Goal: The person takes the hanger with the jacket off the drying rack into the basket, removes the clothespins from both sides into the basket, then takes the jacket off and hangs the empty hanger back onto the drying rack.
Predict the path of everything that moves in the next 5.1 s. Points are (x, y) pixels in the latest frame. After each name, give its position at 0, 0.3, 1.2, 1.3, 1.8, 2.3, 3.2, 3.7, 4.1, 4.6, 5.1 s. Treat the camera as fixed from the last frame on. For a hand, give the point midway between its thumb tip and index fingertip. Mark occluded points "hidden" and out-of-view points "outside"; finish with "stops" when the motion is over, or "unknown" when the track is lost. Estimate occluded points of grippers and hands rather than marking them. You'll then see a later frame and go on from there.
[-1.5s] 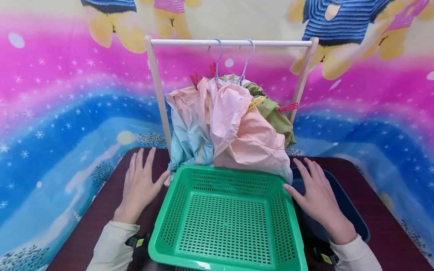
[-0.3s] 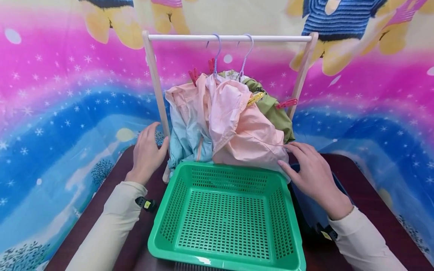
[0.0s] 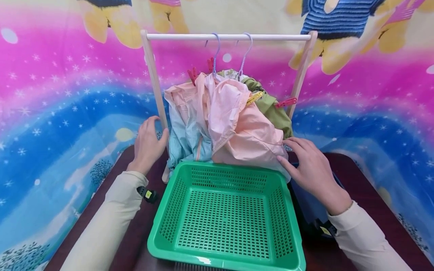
pink and light blue jacket: (222, 123) (222, 123) (222, 123) (222, 123) (222, 124) (221, 124) (219, 124) (220, 121) (222, 118) (226, 117) (230, 119)
purple hanger: (215, 70) (215, 70) (215, 70) (215, 70) (215, 70) (215, 71) (213, 71) (214, 65) (219, 61) (227, 60) (240, 64)
yellow clothespin: (255, 97) (255, 97) (255, 97) (255, 97) (255, 97) (254, 99) (254, 98) (256, 95) (262, 93) (274, 94) (289, 100)
red clothespin: (193, 75) (193, 75) (193, 75) (193, 75) (193, 75) (192, 75) (188, 76) (189, 70) (193, 65) (198, 63) (206, 64)
left hand: (164, 122) (161, 114) (164, 103) stops
right hand: (283, 151) (280, 148) (267, 130) (265, 129) (257, 123) (262, 127) (248, 132) (253, 128) (258, 126) (261, 124) (274, 130)

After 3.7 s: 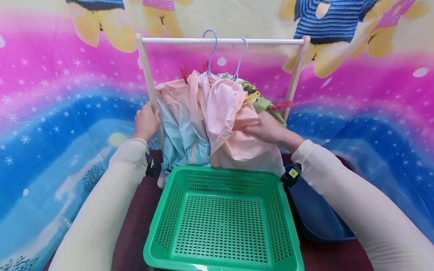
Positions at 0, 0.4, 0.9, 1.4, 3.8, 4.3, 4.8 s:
pink and light blue jacket: (216, 124) (218, 121) (221, 120) (226, 122) hidden (221, 183) (220, 180)
purple hanger: (210, 69) (214, 65) (222, 64) (235, 67) hidden (237, 176) (231, 163)
yellow clothespin: (252, 98) (257, 96) (270, 96) (284, 103) hidden (293, 181) (287, 175)
red clothespin: (184, 74) (188, 69) (193, 66) (201, 68) hidden (195, 188) (196, 172)
right hand: (249, 130) (254, 128) (257, 127) (269, 132) unknown

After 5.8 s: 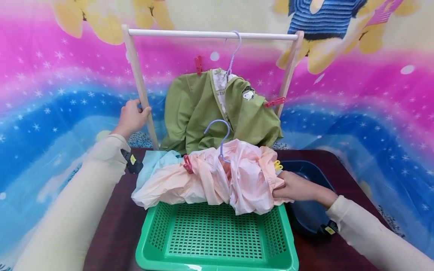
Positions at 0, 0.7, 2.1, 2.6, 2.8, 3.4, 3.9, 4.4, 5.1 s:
left hand: (151, 105) (148, 114) (179, 183) (177, 189) (177, 187) (175, 192) stops
right hand: (277, 197) (278, 197) (277, 196) (272, 193) (272, 193) (277, 195) (281, 170) (280, 169) (283, 168)

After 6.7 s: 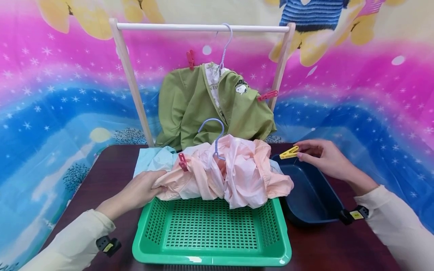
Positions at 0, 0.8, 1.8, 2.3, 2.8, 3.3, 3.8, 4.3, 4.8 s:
yellow clothespin: (289, 154) (294, 157) (290, 169) (290, 173) stops
right hand: (299, 151) (304, 156) (297, 167) (297, 172) (297, 174) (297, 173) (297, 164) (298, 156) (289, 157)

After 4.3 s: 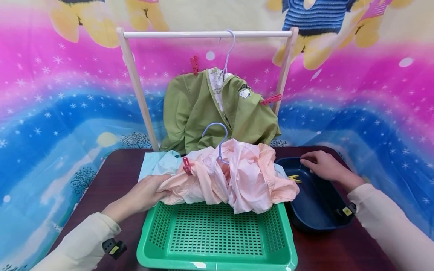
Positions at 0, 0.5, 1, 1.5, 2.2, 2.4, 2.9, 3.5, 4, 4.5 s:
pink and light blue jacket: (218, 177) (218, 177) (218, 177) (217, 177) (218, 177) (217, 177) (217, 177) (216, 177) (213, 187) (213, 192)
purple hanger: (220, 156) (220, 155) (220, 155) (220, 155) (220, 154) (220, 154) (220, 154) (220, 154) (220, 146) (220, 145)
right hand: (303, 160) (294, 160) (285, 162) (279, 161) (265, 171) (261, 169) (246, 176) (225, 175) (201, 172) (193, 173)

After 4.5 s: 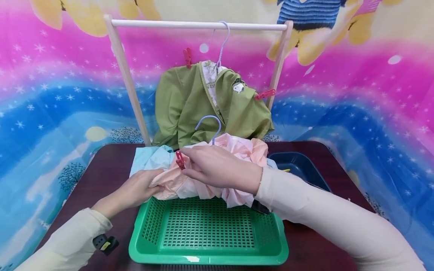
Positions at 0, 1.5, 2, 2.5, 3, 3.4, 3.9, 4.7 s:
pink and light blue jacket: (206, 187) (206, 183) (206, 183) (206, 183) (206, 186) (205, 185) (205, 172) (210, 171)
purple hanger: (214, 140) (213, 141) (213, 141) (213, 139) (214, 135) (213, 140) (213, 147) (212, 149)
red clothespin: (180, 160) (178, 160) (177, 160) (178, 161) (186, 168) (198, 167) (213, 167) (241, 156)
right hand: (186, 168) (179, 164) (179, 161) (177, 164) (186, 170) (197, 173) (214, 169) (246, 153)

